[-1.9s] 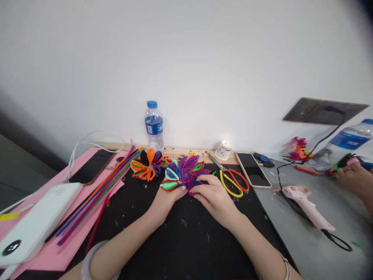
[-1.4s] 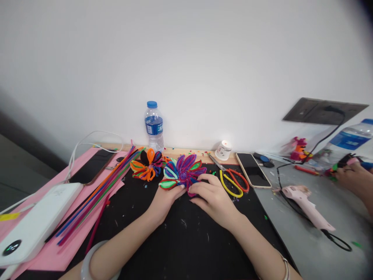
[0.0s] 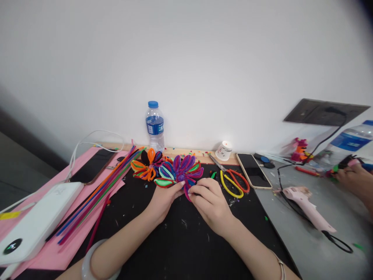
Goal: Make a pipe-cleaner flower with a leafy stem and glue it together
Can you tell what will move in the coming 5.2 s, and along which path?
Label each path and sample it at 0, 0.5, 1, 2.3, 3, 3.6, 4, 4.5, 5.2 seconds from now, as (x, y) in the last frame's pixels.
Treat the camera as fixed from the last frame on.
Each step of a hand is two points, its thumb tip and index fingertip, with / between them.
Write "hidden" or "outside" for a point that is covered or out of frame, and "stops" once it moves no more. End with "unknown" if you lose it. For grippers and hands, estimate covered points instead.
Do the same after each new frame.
purple pipe-cleaner flower: (181, 174) (175, 167) (171, 164) (174, 166) stops
light green pipe-cleaner leaf: hidden hidden (195, 166) (210, 178) (205, 172) (205, 180) (193, 188) (194, 189) (197, 189)
left hand: (185, 181)/(184, 172) (177, 175)/(174, 165) (175, 173)/(172, 169) (176, 176)/(171, 165) (176, 176)/(176, 170) (176, 176)/(174, 167) (177, 176)/(174, 169) (177, 176)/(176, 170) (177, 176)/(175, 168)
right hand: (194, 198)/(187, 201) (220, 173)/(215, 165) (199, 181)/(191, 173) (207, 172)/(209, 175) (206, 175)/(200, 173) (203, 180)/(209, 183) (196, 191)/(194, 186) (202, 187)/(196, 190) (207, 181)/(203, 183)

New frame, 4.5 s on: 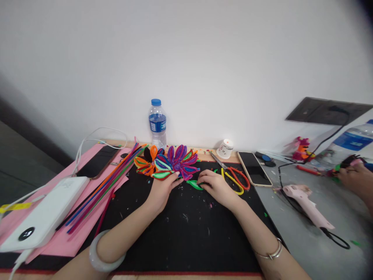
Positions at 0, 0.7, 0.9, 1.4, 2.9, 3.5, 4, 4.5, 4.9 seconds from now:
light green pipe-cleaner leaf: (195, 185) (198, 185) (198, 185) (197, 186) (201, 168) (195, 184) stops
pink hot glue gun: (306, 204) (306, 204) (306, 204) (306, 204) (306, 204) (306, 204) (306, 204) (308, 200) (318, 203)
right hand: (203, 183)/(197, 186) (208, 178)/(204, 179) (210, 176)/(207, 174) (199, 190)/(196, 184) (208, 173)/(203, 167) (230, 166)/(222, 172) (271, 183)/(270, 175) (297, 195)/(315, 195) (305, 202)/(319, 208)

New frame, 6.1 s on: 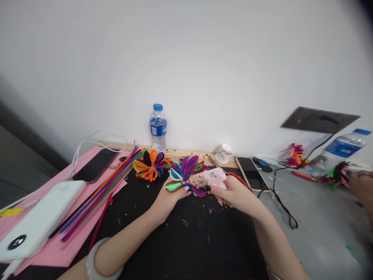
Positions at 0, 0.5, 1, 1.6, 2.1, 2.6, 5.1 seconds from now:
purple pipe-cleaner flower: (186, 174) (186, 174) (186, 174) (186, 175) (186, 174) (186, 174) (174, 164)
left hand: (188, 186)/(185, 173) (190, 187)/(186, 175) (189, 187)/(186, 174) (189, 187)/(185, 173) (188, 186)/(185, 173) (189, 187)/(185, 174) (176, 176)/(172, 168)

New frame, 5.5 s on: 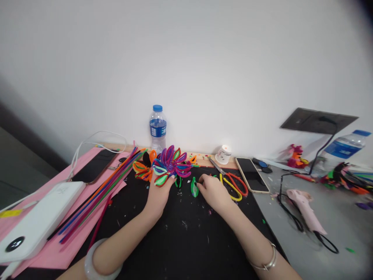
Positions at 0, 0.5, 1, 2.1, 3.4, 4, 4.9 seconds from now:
purple pipe-cleaner flower: (171, 164) (175, 167) (176, 168) (181, 170) (185, 173) stops
light green pipe-cleaner leaf: (195, 187) (192, 191) (189, 195) (194, 190) (187, 187) (184, 190) (184, 193)
left hand: (174, 175)/(170, 168) (177, 178)/(173, 172) (178, 178)/(173, 173) (183, 182)/(179, 172) (186, 193)/(184, 176) (183, 188)/(183, 183) (186, 185)/(185, 180)
right hand: (199, 185)/(199, 185) (194, 201)/(192, 184) (194, 201)/(194, 196) (203, 194)/(200, 194) (193, 198)/(188, 200) (190, 200)/(184, 203) (190, 197)/(185, 202)

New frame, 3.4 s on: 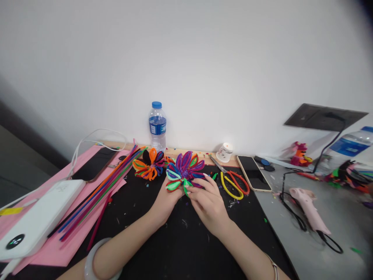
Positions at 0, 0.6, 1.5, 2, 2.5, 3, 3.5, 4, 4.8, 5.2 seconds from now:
purple pipe-cleaner flower: (185, 171) (185, 172) (188, 173) (182, 170) (179, 168) (176, 165) (177, 167) (182, 171) stops
light green pipe-cleaner leaf: (187, 186) (184, 189) (184, 191) (185, 188) (182, 187) (179, 185) (180, 187) (182, 191) (184, 195) (183, 195)
dark green and black pipe-cleaner leaf: (214, 177) (214, 177) (214, 177) (214, 177) (214, 177) (214, 173) (219, 170) (205, 175) (189, 185) (188, 186)
left hand: (187, 192)/(184, 174) (183, 187)/(183, 181) (186, 184)/(185, 178) (183, 179)/(182, 176) (180, 177)/(178, 176) (177, 175)/(173, 173) (180, 177)/(176, 175) (183, 180)/(178, 178) (185, 182)/(182, 177) (186, 182)/(183, 178)
right hand: (194, 197)/(188, 198) (190, 199)/(184, 201) (190, 196)/(185, 200) (210, 189)/(204, 181) (221, 176)/(216, 169) (220, 174)/(217, 171) (224, 173)/(219, 169) (214, 181)/(211, 177) (197, 194)/(189, 194) (198, 194)/(188, 196)

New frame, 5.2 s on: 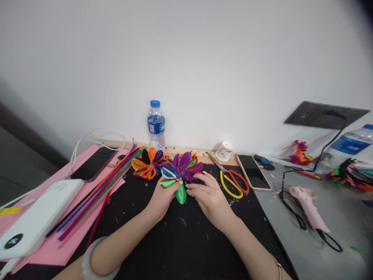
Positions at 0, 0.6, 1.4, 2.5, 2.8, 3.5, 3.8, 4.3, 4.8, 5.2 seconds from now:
purple pipe-cleaner flower: (181, 171) (181, 171) (182, 173) (189, 177) (185, 178) (183, 178) (183, 178) (184, 180) (180, 176) (178, 174)
light green pipe-cleaner leaf: (181, 194) (179, 196) (179, 195) (202, 194) (198, 196) (196, 198) (195, 198) (195, 200) (194, 194) (199, 185)
left hand: (184, 181)/(182, 177) (184, 180)/(182, 175) (185, 180)/(183, 173) (188, 183)/(189, 178) (189, 185)/(188, 176) (191, 185)/(189, 176) (190, 185)/(188, 177) (191, 187)/(190, 179) (186, 181)/(185, 174) (186, 180)/(184, 170)
right hand: (196, 193)/(186, 195) (194, 195)/(185, 195) (209, 178)/(212, 170) (205, 179)/(206, 183) (203, 182)/(208, 189) (199, 185)/(200, 187) (198, 185)/(196, 190) (199, 187)/(197, 191) (195, 187)/(199, 194) (197, 186)/(201, 195)

